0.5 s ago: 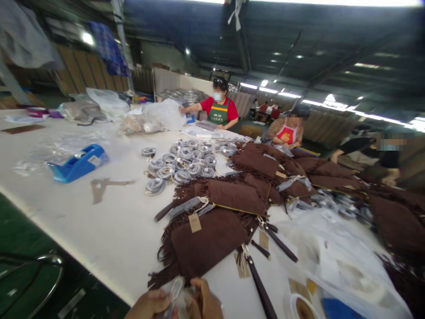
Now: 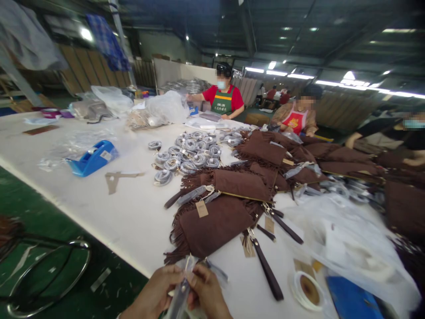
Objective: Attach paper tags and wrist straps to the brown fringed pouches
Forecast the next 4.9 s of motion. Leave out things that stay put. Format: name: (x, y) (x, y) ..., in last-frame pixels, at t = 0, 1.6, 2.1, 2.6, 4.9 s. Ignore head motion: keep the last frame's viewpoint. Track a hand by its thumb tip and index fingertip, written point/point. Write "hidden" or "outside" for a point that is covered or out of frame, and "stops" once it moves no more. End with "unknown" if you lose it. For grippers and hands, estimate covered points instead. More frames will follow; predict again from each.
brown fringed pouch: (214, 225) (380, 238) (268, 149) stops
right hand: (188, 272)/(186, 278) outside (317, 225)/(312, 222) (262, 191)/(262, 193) unknown

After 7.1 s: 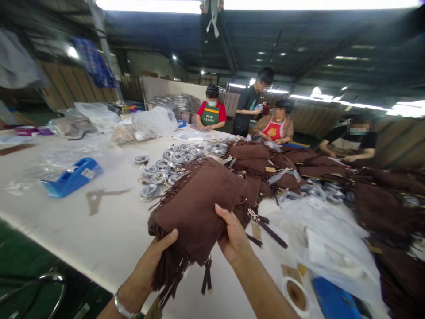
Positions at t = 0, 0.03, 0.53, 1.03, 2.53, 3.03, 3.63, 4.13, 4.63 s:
brown fringed pouch: (198, 208) (198, 209) (198, 260) (207, 242) (210, 229) stops
left hand: (177, 227)/(180, 219) (177, 231)/(178, 220) (165, 274)/(176, 270) unknown
right hand: (217, 207)/(217, 200) (216, 213)/(216, 204) (206, 258)/(208, 252) (211, 245)/(214, 240) (214, 218)/(214, 212) (238, 285)/(240, 289) outside/(318, 302) outside/(326, 316) outside

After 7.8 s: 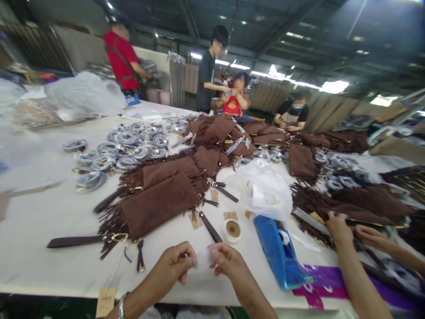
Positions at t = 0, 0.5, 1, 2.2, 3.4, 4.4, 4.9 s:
small clear plastic sleeve: (203, 260) (168, 282) outside (106, 310) (109, 302) (110, 300) (103, 303)
left hand: (196, 260)/(194, 266) (166, 287)/(168, 271) outside (86, 318)/(99, 310) (100, 298)/(112, 302) (105, 295)/(107, 306) (105, 304)/(110, 292)
right hand: (214, 252)/(211, 251) (177, 272)/(184, 283) (129, 315)/outside (106, 310)/(112, 318) (113, 301)/(119, 306) (117, 295)/(122, 301) (117, 292)/(123, 298)

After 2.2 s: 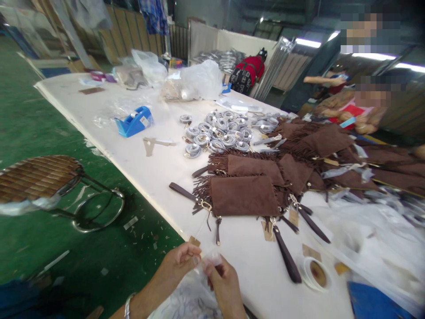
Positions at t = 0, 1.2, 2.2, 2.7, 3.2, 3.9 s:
small clear plastic sleeve: (206, 260) (208, 255) (207, 253) (204, 253) (207, 252) (201, 246)
left hand: (200, 258)/(200, 255) (207, 250)/(207, 256) (206, 248)/(204, 256) (208, 256)/(208, 248) (207, 250)/(208, 257) (199, 243)/(200, 252)
right hand: (207, 261)/(206, 268) (212, 258)/(212, 264) (213, 254)/(212, 261) (213, 252)/(214, 260) (213, 255)/(214, 261) (221, 230)/(225, 233)

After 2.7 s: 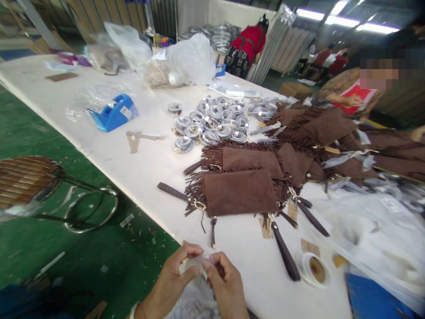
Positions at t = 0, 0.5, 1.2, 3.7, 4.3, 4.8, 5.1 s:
small clear plastic sleeve: (196, 262) (199, 262) (193, 255) (191, 240) (179, 255) (189, 255) (191, 254)
left hand: (200, 268)/(201, 256) (199, 260)/(201, 266) (191, 252)/(193, 261) (190, 239)/(184, 248) (179, 249)/(180, 256) (185, 253)/(187, 261) (186, 254)/(187, 262)
right hand: (207, 261)/(208, 268) (206, 265)/(208, 269) (216, 232)/(220, 235) (208, 231)/(210, 234) (204, 235)/(207, 239) (201, 237)/(204, 245) (201, 238)/(204, 247)

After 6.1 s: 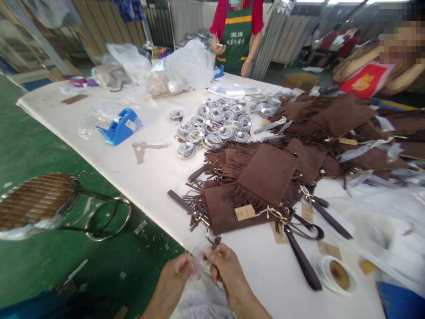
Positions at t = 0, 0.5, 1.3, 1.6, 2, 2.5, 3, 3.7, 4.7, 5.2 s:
brown fringed pouch: (267, 174) (267, 174) (267, 174) (267, 174) (267, 174) (267, 174) (267, 174) (267, 174) (269, 173) (261, 156)
small clear plastic sleeve: (199, 264) (203, 266) (208, 266) (211, 266) (214, 260) (214, 258) (217, 248) (209, 262) hidden hidden
left hand: (197, 260)/(197, 273) (204, 259)/(203, 270) (209, 254)/(210, 265) (216, 258)/(216, 261) (218, 250)/(215, 256) (218, 247)/(215, 251) (220, 244)/(218, 241) (216, 255)/(213, 256) unknown
right hand: (207, 246)/(213, 256) (212, 244)/(214, 257) (216, 244)/(218, 257) (216, 245)/(218, 259) (229, 244)/(226, 239) (230, 244)/(222, 245) (225, 233)/(226, 242) (217, 248)/(219, 256) (288, 187)/(294, 183) (263, 164)/(268, 172)

